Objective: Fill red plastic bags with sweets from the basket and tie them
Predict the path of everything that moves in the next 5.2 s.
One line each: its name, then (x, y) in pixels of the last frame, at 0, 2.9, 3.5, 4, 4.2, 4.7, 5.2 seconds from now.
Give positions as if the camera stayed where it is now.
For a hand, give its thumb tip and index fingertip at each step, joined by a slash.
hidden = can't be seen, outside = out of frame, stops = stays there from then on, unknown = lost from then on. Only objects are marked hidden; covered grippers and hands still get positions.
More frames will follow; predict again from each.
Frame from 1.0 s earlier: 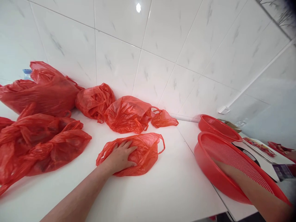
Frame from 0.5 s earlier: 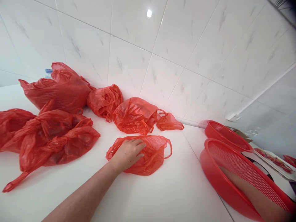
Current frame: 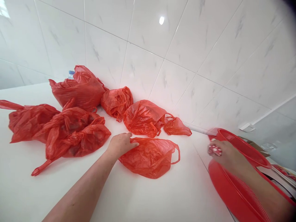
red and white sweet packets: (215, 150) (144, 149) (144, 149) (144, 149) (144, 149) (146, 152) (146, 147)
red and white sweet packets: hidden (232, 150) (147, 155) (147, 158) (146, 161) (148, 161) (149, 154)
left hand: (136, 142)/(131, 138) (132, 138)/(132, 137) (132, 137)/(131, 136) (133, 137)/(132, 136) (132, 135)/(132, 134) (142, 149)/(146, 153) (140, 147)/(144, 148)
right hand: (213, 152)/(210, 146) (231, 147)/(229, 149) (149, 148)/(148, 144) (149, 159)/(149, 153) (153, 160)/(150, 158) (154, 166)/(148, 157) (160, 162)/(157, 151)

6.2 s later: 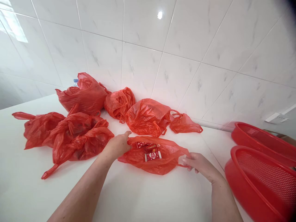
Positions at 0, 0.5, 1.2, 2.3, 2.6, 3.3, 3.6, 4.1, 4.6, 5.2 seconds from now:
red plastic bag: (154, 156) (162, 152) (166, 153) (168, 166) (171, 152) (162, 169) (161, 167) (163, 174) (167, 176) (166, 173)
red and white sweet packets: (153, 155) (156, 153) hidden (168, 168) hidden hidden hidden hidden hidden hidden
left hand: (129, 146)/(131, 134) (129, 130)/(131, 122) (122, 130)/(126, 115) (155, 164)/(158, 156) (145, 138)/(147, 138) (154, 152)/(155, 151) (150, 142)/(151, 143) (155, 158)/(155, 158) (160, 159)/(172, 157) (155, 157)/(155, 158)
right hand: (184, 158)/(186, 163) (210, 148)/(207, 142) (222, 150)/(220, 138) (175, 155)/(172, 146) (205, 143)/(197, 138) (169, 152)/(162, 155) (168, 154)/(161, 151) (157, 161)/(158, 159) (161, 155)/(163, 161) (171, 149)/(167, 154)

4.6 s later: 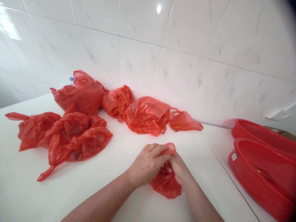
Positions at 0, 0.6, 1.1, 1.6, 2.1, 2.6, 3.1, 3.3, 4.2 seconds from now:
red plastic bag: (166, 176) (166, 174) (165, 173) (169, 169) (168, 163) (166, 159) (157, 171) (130, 162) (96, 151)
large knotted red bag: (79, 137) (79, 137) (79, 137) (79, 137) (79, 137) (79, 137) (79, 137) (79, 137) (74, 144)
left hand: (159, 159)/(172, 156) (155, 157)/(154, 158) (155, 153)/(153, 156) (158, 157)/(156, 159) (153, 150)/(146, 159) (150, 145)/(143, 151) (151, 163)/(153, 159) (121, 156)/(126, 153) (84, 149)/(86, 135)
right hand: (161, 155)/(163, 161) (171, 148)/(167, 153) (165, 156)/(165, 147) (172, 153)/(168, 147) (180, 147)/(180, 145) (180, 148)/(180, 147) (166, 150)/(165, 151) stops

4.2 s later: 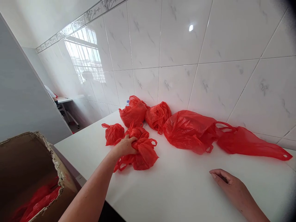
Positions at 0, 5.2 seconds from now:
red plastic bag: (247, 143) (251, 156)
right hand: (213, 173)/(211, 175) (227, 161)/(227, 161)

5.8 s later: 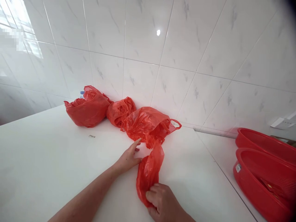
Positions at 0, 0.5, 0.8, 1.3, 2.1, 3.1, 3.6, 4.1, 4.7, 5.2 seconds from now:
red plastic bag: (149, 173) (152, 180) (156, 170) (153, 163) (162, 160) (152, 163) (152, 173) (146, 168) (150, 166) (153, 161)
left hand: (142, 158)/(141, 140) (143, 173)/(152, 170) (134, 163)/(140, 163) (143, 158)/(135, 140) (135, 147)/(131, 153) (126, 138)/(123, 139) (144, 169)/(149, 164) (136, 176)/(138, 165) (142, 162)/(148, 155) (143, 168)/(146, 146)
right hand: (150, 204)/(151, 206) (162, 168)/(166, 159) (170, 155)/(172, 156) (163, 168)/(163, 166) (197, 157)/(198, 151) unknown

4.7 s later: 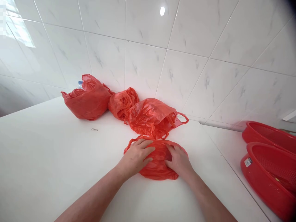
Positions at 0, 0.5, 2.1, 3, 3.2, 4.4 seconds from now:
red basket with white sticker: (271, 176) (271, 176) (271, 176) outside outside outside
left hand: (150, 157)/(156, 150) (150, 162)/(152, 140) (154, 151)/(156, 150) (143, 143)/(140, 133) (143, 143)/(140, 135) (142, 142)/(138, 133)
right hand: (167, 159)/(165, 144) (174, 149)/(170, 144) (162, 159)/(162, 146) (283, 183)/(293, 184) (265, 209)/(267, 204) unknown

